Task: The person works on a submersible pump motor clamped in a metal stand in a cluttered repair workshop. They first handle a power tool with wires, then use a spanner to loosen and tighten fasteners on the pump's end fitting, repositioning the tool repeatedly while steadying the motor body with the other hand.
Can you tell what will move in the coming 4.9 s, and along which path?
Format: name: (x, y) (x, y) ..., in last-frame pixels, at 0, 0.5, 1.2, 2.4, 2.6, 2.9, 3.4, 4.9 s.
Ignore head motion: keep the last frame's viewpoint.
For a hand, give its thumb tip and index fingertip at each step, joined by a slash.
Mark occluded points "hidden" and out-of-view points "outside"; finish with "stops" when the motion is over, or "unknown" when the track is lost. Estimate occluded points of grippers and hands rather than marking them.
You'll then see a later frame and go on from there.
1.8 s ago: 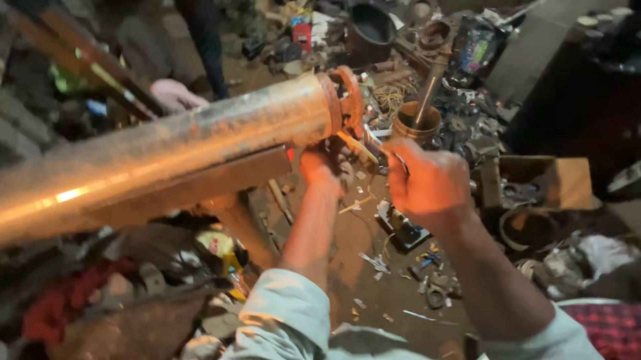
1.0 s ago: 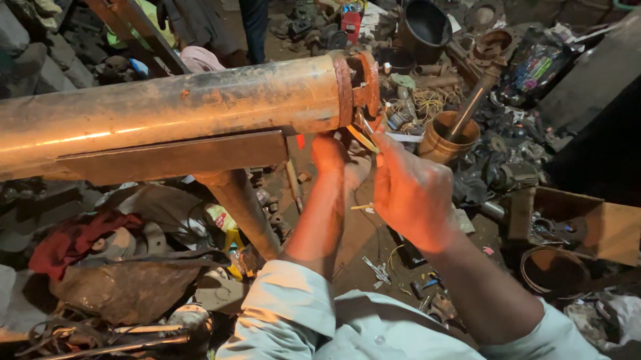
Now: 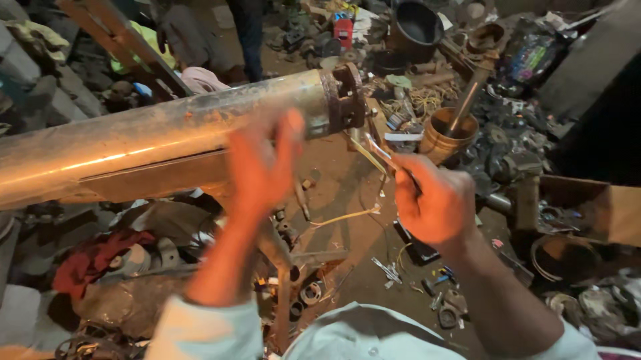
steel open-ended spanner: (381, 152) (365, 139) (377, 172) (366, 175) (371, 156) (368, 142) (368, 159) (361, 143)
cylindrical steel submersible pump with rusty flange: (170, 137) (183, 141) (185, 144) (168, 142) (171, 141) (173, 141) (176, 145) (159, 142)
left hand: (296, 112)/(296, 128) (271, 76)/(241, 88) (269, 73)/(236, 90) (272, 76)/(239, 84) (271, 76)/(240, 84) (272, 75)/(242, 83) (269, 76)/(242, 86) (275, 70)/(250, 81)
right hand: (396, 171)/(391, 160) (380, 167)/(375, 149) (382, 186)/(379, 165) (376, 194)/(378, 164) (389, 189)/(381, 165) (383, 175)/(377, 156) (383, 185)/(375, 159) (356, 166)/(359, 169)

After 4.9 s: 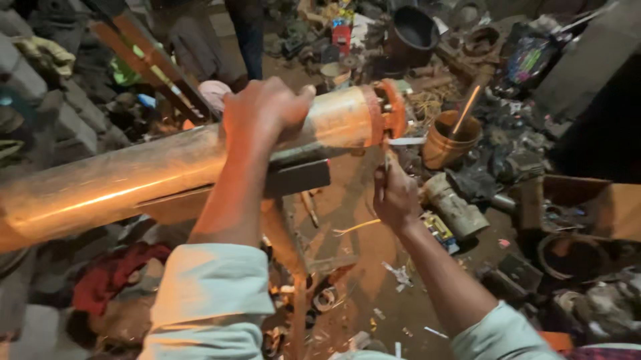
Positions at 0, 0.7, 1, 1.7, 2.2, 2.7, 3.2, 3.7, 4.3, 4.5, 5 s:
steel open-ended spanner: (387, 153) (397, 142) (390, 153) (402, 169) (395, 147) (383, 156) (379, 183) (374, 164) (378, 225) (400, 221) (392, 78)
cylindrical steel submersible pump with rusty flange: (200, 160) (206, 158) (208, 161) (210, 161) (214, 160) (211, 162) (207, 162) (200, 165) (201, 162) stops
left hand: (310, 87)/(280, 97) (306, 88)/(278, 98) (306, 92)/(281, 104) (306, 93)/(272, 104) (304, 92)/(264, 101) (301, 93)/(261, 102) (301, 93)/(262, 105) (300, 91)/(265, 100) (301, 89)/(264, 104) (301, 89)/(265, 109) (298, 89)/(266, 103)
right hand: (383, 176)/(385, 178) (415, 169)/(410, 158) (396, 184)/(394, 168) (405, 191)/(405, 184) (409, 175)/(410, 174) (385, 174)/(391, 175) (389, 166)/(384, 153) (386, 149)/(383, 136) (391, 232)/(387, 223) (407, 194)/(402, 187) (404, 49)/(404, 47)

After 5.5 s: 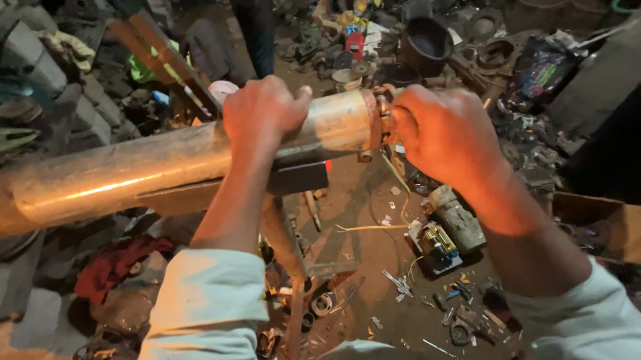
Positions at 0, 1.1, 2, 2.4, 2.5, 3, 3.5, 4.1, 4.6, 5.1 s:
steel open-ended spanner: (389, 110) (388, 124) (401, 130) (383, 125) (384, 127) (382, 135) (380, 142) (380, 138) (404, 121) (376, 111)
cylindrical steel submersible pump with rusty flange: (200, 155) (200, 158) (193, 153) (195, 153) (191, 151) (190, 150) (189, 147) (187, 153) stops
left hand: (308, 90)/(279, 102) (309, 100)/(285, 106) (304, 96)/(294, 111) (298, 95)/(281, 111) (298, 95)/(292, 106) (300, 95)/(279, 106) (295, 89)/(277, 99) (287, 95)/(263, 107) (289, 98)/(272, 106) (290, 95)/(273, 111)
right hand: (397, 96)/(405, 95) (397, 175)/(387, 141) (446, 43)/(413, 60) (360, 216)/(369, 207) (353, 217)/(362, 205) (386, 155)/(387, 169) (354, 228)/(355, 216) (375, 231)/(400, 209) (502, 107)/(475, 134) (450, 73)/(435, 113)

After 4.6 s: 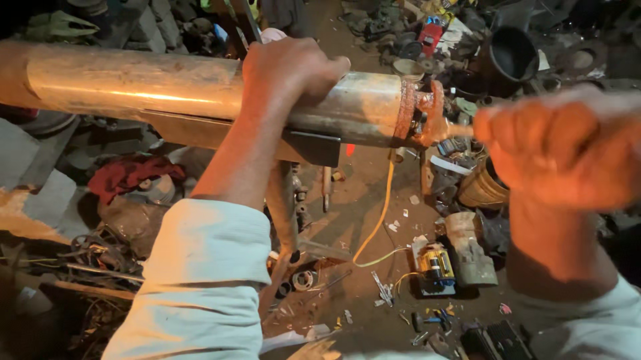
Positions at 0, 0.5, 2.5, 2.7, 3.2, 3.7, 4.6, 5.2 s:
steel open-ended spanner: (459, 131) (429, 108) (409, 143) (413, 145) (423, 152) (409, 120) (424, 140) (423, 154)
cylindrical steel submersible pump with rusty flange: (215, 90) (214, 90) (217, 92) (210, 89) (212, 86) (228, 80) (209, 91) (221, 98)
left hand: (338, 64)/(317, 69) (340, 62)/(317, 74) (374, 72)/(317, 78) (365, 77)/(309, 84) (369, 66)/(317, 74) (375, 54)/(340, 53) (366, 63)/(309, 71) (382, 65)/(337, 79)
right hand: (598, 154)/(542, 175) (546, 86)/(501, 134) (452, 223)/(425, 198) (451, 191)/(424, 192) (487, 64)/(455, 101) (374, 197)/(391, 191) (423, 172)/(430, 162) (420, 203)/(429, 188)

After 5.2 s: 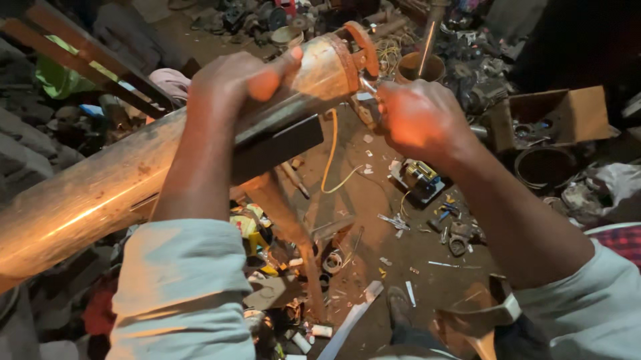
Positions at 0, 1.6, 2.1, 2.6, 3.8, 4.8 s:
steel open-ended spanner: (370, 89) (390, 112) (363, 104) (352, 93) (351, 89) (337, 112)
cylindrical steel submersible pump with rusty flange: (175, 155) (173, 150) (169, 151) (165, 152) (177, 135) (173, 146)
left hand: (296, 38)/(259, 75) (294, 56)/(251, 67) unknown

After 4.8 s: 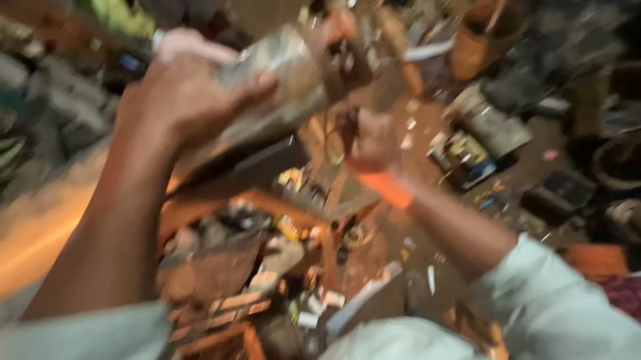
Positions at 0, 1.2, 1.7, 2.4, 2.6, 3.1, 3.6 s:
steel open-ended spanner: (347, 118) (360, 10) outside (382, 77) (450, 96) (477, 143) (498, 137)
cylindrical steel submersible pump with rusty flange: (145, 160) (155, 148) (156, 153) (149, 157) (137, 161) (179, 133) (159, 147)
left hand: (261, 77)/(235, 67) (272, 31)/(219, 53) (261, 48)/(226, 49) (269, 31)/(216, 43) (315, 45)/outside (324, 58)/(315, 50) (326, 44)/(309, 24)
right hand: (351, 124)/(347, 127) outside outside (455, 69)/(439, 68) (529, 85)/(499, 97) (488, 122)/(480, 138) (487, 101)/(481, 103)

